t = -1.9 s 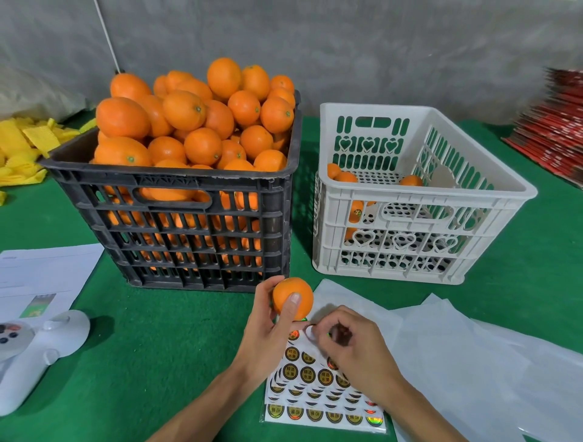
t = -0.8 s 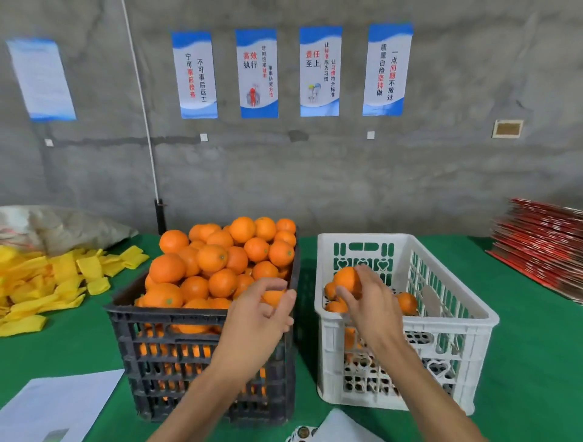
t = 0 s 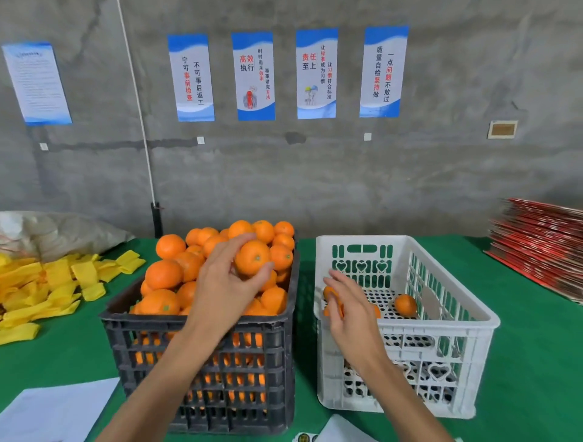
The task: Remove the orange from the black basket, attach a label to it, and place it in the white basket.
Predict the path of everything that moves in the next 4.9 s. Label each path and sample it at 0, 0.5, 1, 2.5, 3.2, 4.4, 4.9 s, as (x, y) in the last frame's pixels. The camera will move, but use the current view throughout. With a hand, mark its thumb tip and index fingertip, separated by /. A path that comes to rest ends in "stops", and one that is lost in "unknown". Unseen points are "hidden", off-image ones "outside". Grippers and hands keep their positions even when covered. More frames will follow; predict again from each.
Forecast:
orange: (252, 258) (310, 397) (293, 438) outside (345, 291) hidden hidden
orange: (240, 231) (240, 231) (240, 231) (240, 231) (240, 231) (290, 253) (312, 388)
sheet of round stickers: (342, 431) (342, 431) outside (349, 436) stops
left hand: (271, 265)/(256, 234) (326, 411)/(315, 367) (298, 432)/(296, 413) (299, 434)/(298, 416) (309, 299)/(308, 283) (298, 267)/(291, 233) (326, 412)/(309, 360)
right hand: (334, 296)/(326, 279) (330, 393)/(322, 373) outside (332, 423)/(328, 434) (341, 308)/(356, 276) (303, 306)/(321, 268) (308, 413)/(326, 359)

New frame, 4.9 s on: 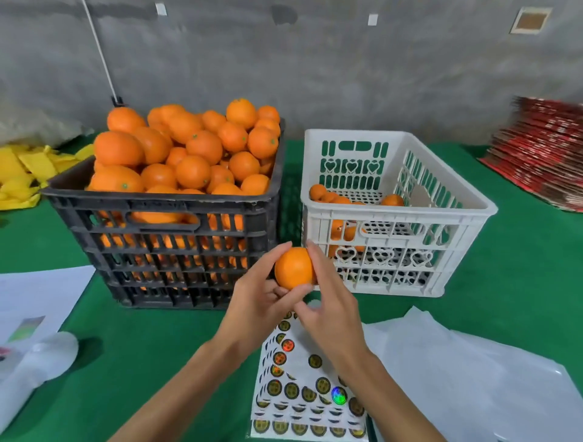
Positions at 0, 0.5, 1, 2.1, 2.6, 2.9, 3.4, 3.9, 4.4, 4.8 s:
orange: (295, 269) (268, 302) (276, 310) (277, 312) (282, 314) stops
sheet of round stickers: (312, 374) (304, 375) (331, 394) (335, 399) (335, 402) (335, 402) (343, 400) (340, 403) (338, 406) (334, 406)
round sticker: hidden hidden (306, 348) (306, 348) (306, 348) (306, 348) (306, 348) (306, 348) (306, 349) (320, 303)
left hand: (309, 289)/(293, 242) (275, 308)/(259, 278) (276, 312)/(268, 284) (275, 314)/(269, 287) (281, 318)/(272, 286) (282, 319)/(274, 286) stops
right hand: (290, 290)/(311, 243) (286, 363)/(278, 328) (298, 357)/(301, 332) (304, 352)/(302, 347) (312, 350)/(307, 347) (308, 357)/(305, 348) (307, 356)/(306, 349) (306, 357)/(302, 342) (306, 352)/(302, 345) (324, 300)/(321, 304)

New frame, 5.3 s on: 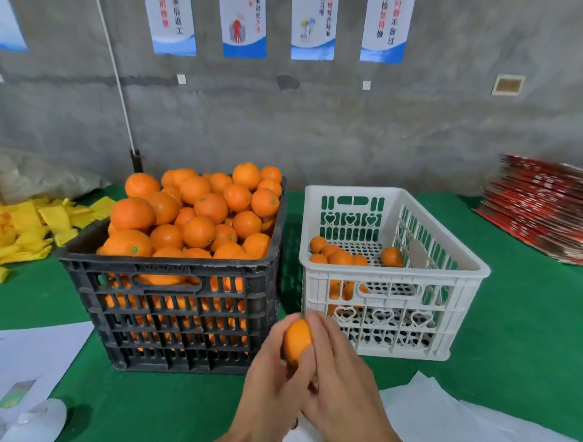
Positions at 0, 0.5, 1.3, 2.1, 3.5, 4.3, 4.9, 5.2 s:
orange: (237, 198) (254, 202) (294, 214) (272, 375) (279, 386) (279, 380) (341, 208) hidden
sheet of round stickers: (299, 433) hidden hidden outside outside outside stops
left hand: (315, 352)/(301, 313) (253, 187)/(254, 167) (311, 224)/(289, 184) (277, 375)/(270, 356) (278, 380)/(277, 362) (278, 369)/(279, 360) (299, 215)/(296, 204) (256, 228)/(260, 212)
right hand: (289, 374)/(304, 309) (334, 238)/(327, 217) (289, 266)/(318, 218) (294, 441)/(290, 410) (298, 414)/(294, 404) (281, 405)/(287, 357) (342, 230)/(349, 194) (327, 247)/(327, 224)

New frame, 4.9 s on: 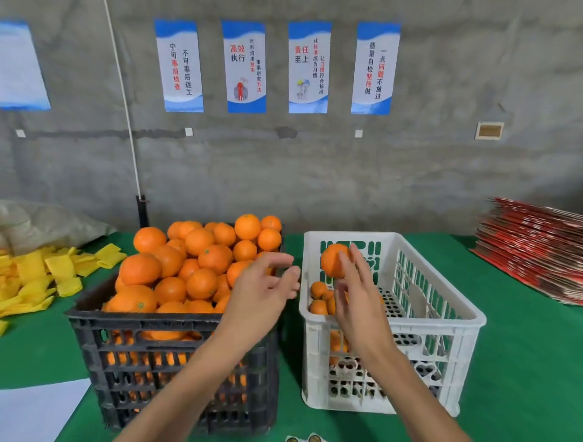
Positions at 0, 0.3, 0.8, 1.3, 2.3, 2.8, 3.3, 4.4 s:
orange: (240, 273) (249, 272) (304, 288) outside outside outside outside hidden
left hand: (296, 271)/(294, 260) (256, 279)/(260, 263) (317, 290)/(314, 261) outside/(305, 419) (281, 438)/(279, 418) (286, 440)/(281, 418) (288, 439)/(283, 422) (248, 260)/(250, 242)
right hand: (338, 283)/(343, 248) (325, 298)/(324, 275) (290, 322)/(326, 272) outside/(318, 417) outside outside outside (324, 295)/(314, 280)

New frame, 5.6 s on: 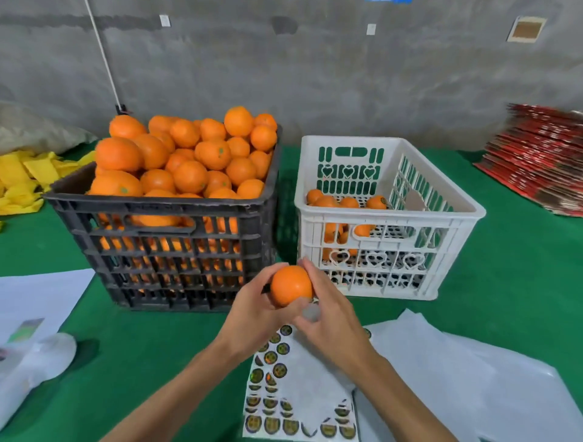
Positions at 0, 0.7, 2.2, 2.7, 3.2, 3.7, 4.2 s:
orange: (291, 286) (270, 314) (269, 313) (269, 312) (264, 308) (269, 311) (272, 314)
sheet of round stickers: (310, 378) (309, 389) (304, 394) (299, 397) (296, 393) (296, 382) (295, 387)
round sticker: hidden hidden hidden hidden hidden (292, 336) (292, 307)
left hand: (307, 302)/(293, 266) (280, 318)/(265, 294) (279, 318)/(264, 293) (278, 316)/(263, 291) (272, 311)/(256, 288) (277, 316)/(263, 291) (283, 321)/(270, 294)
right hand: (286, 309)/(303, 256) (288, 344)/(292, 328) (279, 374)/(280, 339) (278, 360)/(278, 344) (279, 354)/(285, 324) (290, 333)/(290, 330) (293, 310)/(291, 301)

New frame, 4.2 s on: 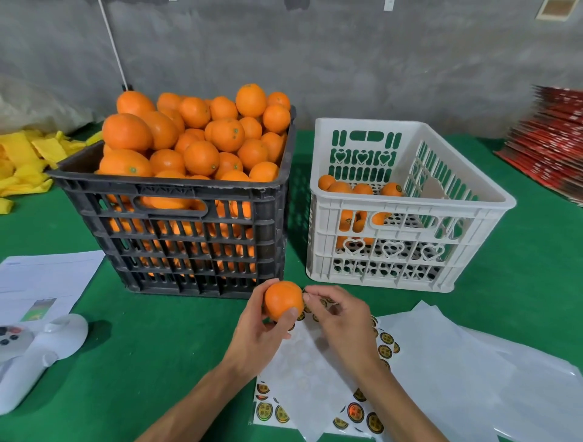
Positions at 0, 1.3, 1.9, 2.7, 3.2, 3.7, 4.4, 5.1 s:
orange: (283, 301) (372, 164) hidden hidden hidden hidden hidden hidden
orange: (227, 135) (233, 131) (312, 206) (271, 304) (270, 304) (269, 305) (331, 202) (422, 185)
round sticker: hidden hidden hidden (296, 322) (296, 322) (299, 305) hidden hidden
left hand: (297, 309)/(283, 281) (238, 143)/(245, 118) (334, 233)/(309, 176) (280, 305)/(271, 288) (278, 303)/(270, 287) (276, 302)/(268, 287) (343, 218)/(336, 182) (269, 175)/(275, 152)
right hand: (306, 298)/(304, 289) (327, 199)/(322, 182) (293, 235)/(332, 174) (285, 330)/(289, 314) (282, 331)/(291, 315) (300, 301)/(299, 311) (327, 221)/(358, 180) (340, 216)/(330, 196)

